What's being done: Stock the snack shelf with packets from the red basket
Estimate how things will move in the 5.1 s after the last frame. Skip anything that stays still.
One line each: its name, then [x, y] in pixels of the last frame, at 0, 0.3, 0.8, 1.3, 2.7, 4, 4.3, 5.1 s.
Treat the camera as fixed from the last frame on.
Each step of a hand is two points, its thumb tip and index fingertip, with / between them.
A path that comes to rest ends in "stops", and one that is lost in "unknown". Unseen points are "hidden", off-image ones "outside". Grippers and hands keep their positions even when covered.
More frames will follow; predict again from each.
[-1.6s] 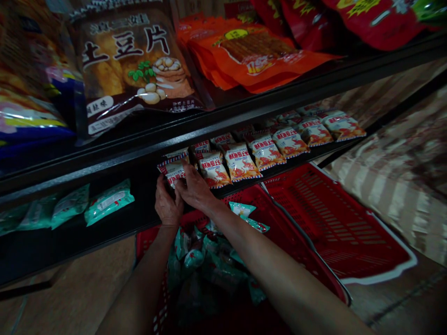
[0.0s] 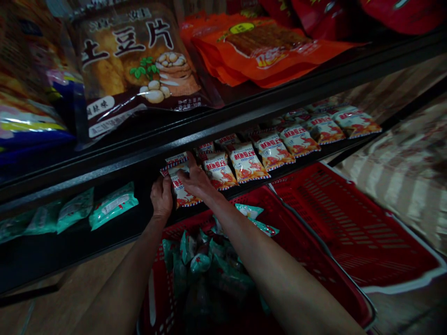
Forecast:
left hand: [165, 177]/[170, 176] [163, 178]/[166, 174] [167, 180]/[164, 173] [167, 191]/[165, 184] [181, 199]/[168, 187] [169, 198]/[164, 184] [174, 200]/[167, 185] [173, 226]/[174, 211]
right hand: [180, 171]/[187, 152] [182, 170]/[185, 151] [186, 166]/[183, 147] [198, 185]/[194, 186] [195, 191]/[189, 187] [201, 187]/[189, 177] [202, 188]/[189, 180] [200, 221]/[187, 215]

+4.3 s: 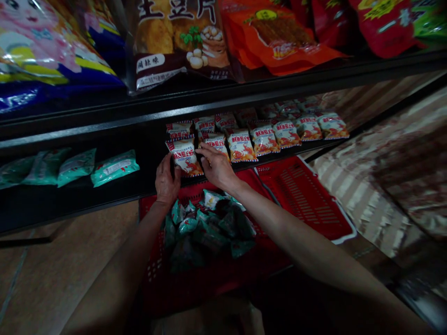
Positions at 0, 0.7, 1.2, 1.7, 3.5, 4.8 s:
white and orange snack packet: [186, 158] [184, 161] [184, 161] [183, 160] [184, 149] [183, 158]
left hand: [178, 167]/[172, 154] [176, 187]/[178, 176] [184, 217]/[191, 210] [173, 181]/[175, 169] [174, 128]/[174, 133] [183, 141]/[181, 145]
right hand: [204, 159]/[193, 151] [201, 183]/[190, 179] [207, 247]/[202, 251] [189, 184]/[188, 167] [180, 153]/[184, 136] [182, 153]/[183, 137]

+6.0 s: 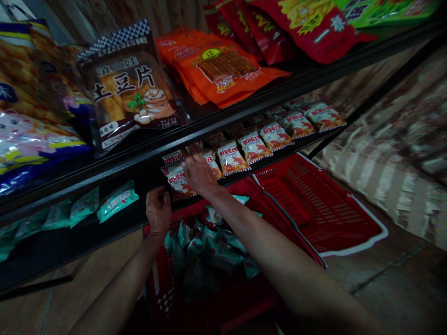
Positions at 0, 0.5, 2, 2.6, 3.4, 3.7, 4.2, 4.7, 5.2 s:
left hand: [166, 193]/[165, 188] [180, 198]/[174, 187] [173, 193]/[171, 184] [174, 192]/[171, 180] [178, 183]/[176, 167] [177, 185]/[174, 168] [173, 222]/[173, 207] [165, 321]/[175, 300] [174, 322]/[183, 304]
right hand: [184, 163]/[179, 151] [217, 165]/[208, 162] [190, 184]/[177, 172] [194, 184]/[179, 174] [191, 186]/[179, 174] [193, 184]/[181, 172] [209, 189]/[196, 179] unknown

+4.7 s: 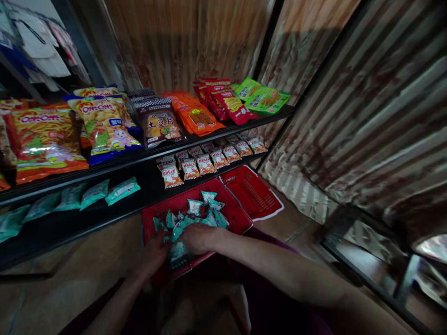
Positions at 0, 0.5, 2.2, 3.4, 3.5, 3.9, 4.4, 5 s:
left hand: [169, 239]/[173, 235] [171, 252]/[174, 248] [166, 295]/[171, 278] [210, 180]/[207, 171] [210, 179]/[207, 171] [210, 179]/[207, 171] [211, 177]/[208, 170] [212, 176]/[208, 168]

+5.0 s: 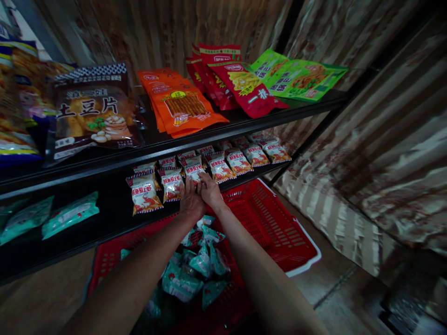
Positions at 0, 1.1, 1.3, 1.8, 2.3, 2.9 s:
left hand: [203, 197]/[201, 183] [197, 209]/[197, 194] [194, 214]/[194, 198] [185, 214]/[180, 198] [181, 212]/[178, 196] [180, 212]/[177, 195]
right hand: [202, 184]/[196, 175] [217, 187]/[210, 183] [213, 188]/[206, 183] [195, 196]/[184, 190] [188, 188]/[180, 180] [177, 176]/[175, 170]

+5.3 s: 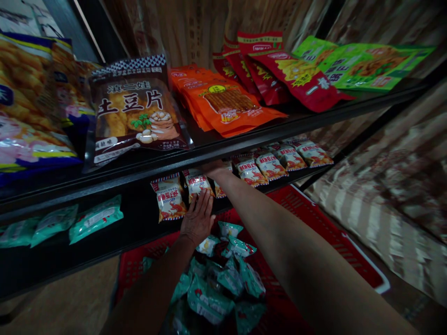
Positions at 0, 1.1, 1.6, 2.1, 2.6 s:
left hand: [215, 216]/[213, 197] [181, 264]/[187, 239] [199, 212]/[197, 196] [202, 213]/[195, 195] [201, 216]/[194, 197]
right hand: [194, 163]/[195, 159] [213, 212]/[205, 199] [213, 204]/[205, 192] [215, 203]/[205, 193] [216, 205]/[206, 195]

